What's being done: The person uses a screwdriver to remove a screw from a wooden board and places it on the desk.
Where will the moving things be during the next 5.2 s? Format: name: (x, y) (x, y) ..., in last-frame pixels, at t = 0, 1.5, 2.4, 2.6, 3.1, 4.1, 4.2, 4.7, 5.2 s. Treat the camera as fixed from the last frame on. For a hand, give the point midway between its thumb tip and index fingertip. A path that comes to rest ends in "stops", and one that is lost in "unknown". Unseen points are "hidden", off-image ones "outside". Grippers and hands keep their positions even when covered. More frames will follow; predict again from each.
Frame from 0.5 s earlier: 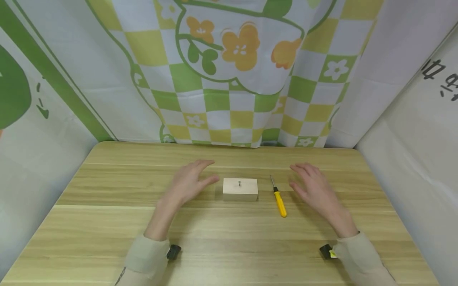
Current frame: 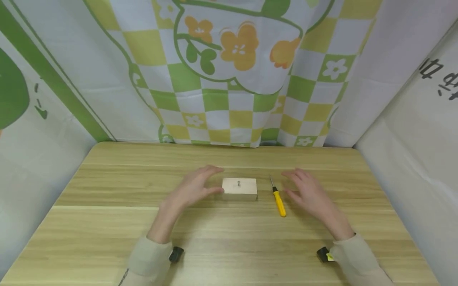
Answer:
yellow-handled screwdriver: (278, 198) (278, 198) (278, 198) (277, 198) (278, 198) (275, 197) (275, 196) (276, 189) (278, 184)
right hand: (276, 180) (270, 193) (270, 202) (270, 204) (269, 206) (266, 205) (267, 205) (269, 192) (271, 185)

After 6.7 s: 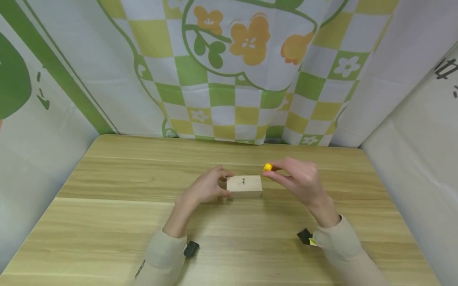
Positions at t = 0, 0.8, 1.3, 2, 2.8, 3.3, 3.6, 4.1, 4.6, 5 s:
yellow-handled screwdriver: (266, 169) (249, 169) (247, 167) (245, 165) stops
right hand: (259, 172) (243, 166) (240, 160) (239, 153) (233, 159) (236, 157) stops

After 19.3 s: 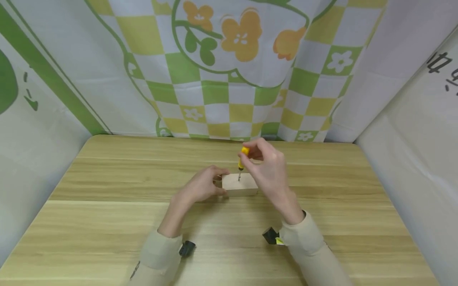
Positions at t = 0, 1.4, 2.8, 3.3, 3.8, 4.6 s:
yellow-handled screwdriver: (242, 162) (241, 163) (215, 259) (215, 259) (211, 265) (207, 270)
right hand: (235, 151) (234, 151) (221, 198) (210, 243) (208, 266) (197, 268)

